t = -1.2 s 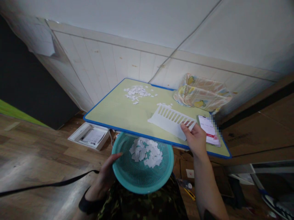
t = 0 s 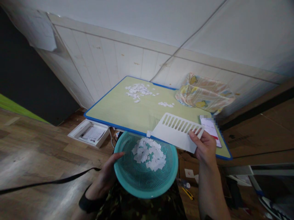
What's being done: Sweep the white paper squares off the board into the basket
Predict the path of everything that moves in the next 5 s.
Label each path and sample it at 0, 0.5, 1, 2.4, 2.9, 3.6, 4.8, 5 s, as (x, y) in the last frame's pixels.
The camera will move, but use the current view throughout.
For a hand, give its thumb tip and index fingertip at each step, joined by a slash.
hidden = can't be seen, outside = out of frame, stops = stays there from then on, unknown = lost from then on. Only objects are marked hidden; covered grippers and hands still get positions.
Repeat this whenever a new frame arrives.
white slotted plastic scraper: (177, 131) (175, 130) (176, 132) (183, 108) (166, 105) (180, 114) (169, 120) (177, 119)
teal plastic basket: (146, 164) (145, 164) (145, 163) (142, 166) stops
white paper square: (148, 133) (136, 140) (125, 146) (132, 165) stops
right hand: (190, 135)/(191, 131) (188, 135)/(188, 131) (188, 134)/(189, 130) (190, 112)/(188, 110) (173, 109)/(172, 110) (187, 120)/(185, 118) (177, 124)/(174, 121) (185, 126)/(182, 122)

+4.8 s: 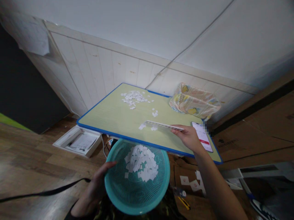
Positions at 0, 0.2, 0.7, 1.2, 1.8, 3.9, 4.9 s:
white slotted plastic scraper: (164, 126) (171, 126) (176, 140) (171, 144) (164, 125) (161, 114) (166, 120)
white paper square: (154, 129) (155, 129) (150, 137) (144, 146) hidden hidden hidden
right hand: (172, 131)/(169, 128) (179, 132)/(177, 129) (182, 145)/(178, 142) (178, 148)/(173, 145) (172, 130)/(170, 127) (169, 118)/(168, 116) (175, 122)/(173, 121)

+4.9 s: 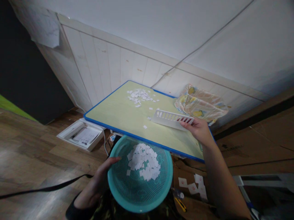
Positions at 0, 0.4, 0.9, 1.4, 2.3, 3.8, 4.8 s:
white slotted plastic scraper: (172, 120) (173, 121) (171, 120) (174, 122) (171, 126) (152, 111) (164, 131)
right hand: (181, 123)/(179, 121) (182, 124)/(180, 122) (181, 124)/(178, 122) (184, 127)/(182, 124) (179, 131)/(177, 128) (161, 116)/(158, 115) (172, 137)/(168, 134)

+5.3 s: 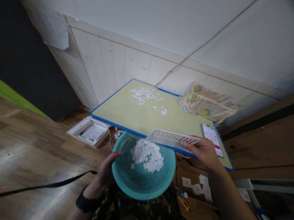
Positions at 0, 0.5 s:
white slotted plastic scraper: (172, 140) (180, 113)
right hand: (183, 144)/(179, 142) (187, 120)/(186, 117)

